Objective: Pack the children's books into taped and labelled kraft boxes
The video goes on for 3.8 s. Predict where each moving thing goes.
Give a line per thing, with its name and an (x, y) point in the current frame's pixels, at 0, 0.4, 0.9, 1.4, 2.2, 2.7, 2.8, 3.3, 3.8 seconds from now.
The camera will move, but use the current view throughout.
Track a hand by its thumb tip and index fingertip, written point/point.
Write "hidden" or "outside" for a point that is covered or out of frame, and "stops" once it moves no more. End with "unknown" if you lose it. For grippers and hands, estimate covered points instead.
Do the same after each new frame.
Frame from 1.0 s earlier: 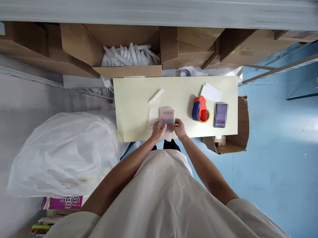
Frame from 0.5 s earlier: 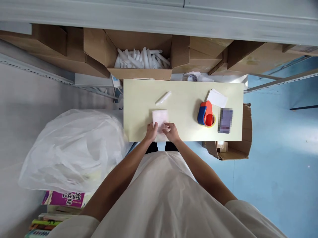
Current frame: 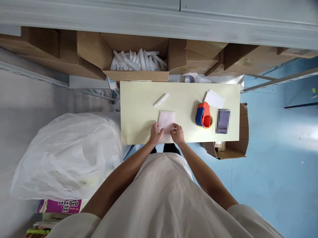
pink book in translucent white wrap: (166, 122) (168, 107) (132, 94) (129, 93) (129, 91) (129, 91) (129, 91) hidden hidden
small white foam roll: (161, 100) (158, 98) (120, 91) hidden hidden hidden hidden hidden hidden
left hand: (163, 129)/(159, 123) (163, 118)/(160, 109) (132, 107)/(128, 98) (128, 106)/(123, 97) (138, 160)/(136, 150) outside outside outside outside
right hand: (171, 131)/(172, 124) (173, 116)/(174, 110) (140, 104)/(138, 96) (136, 105)/(135, 96) (168, 137)/(166, 132) (100, 224)/(100, 218) outside outside outside

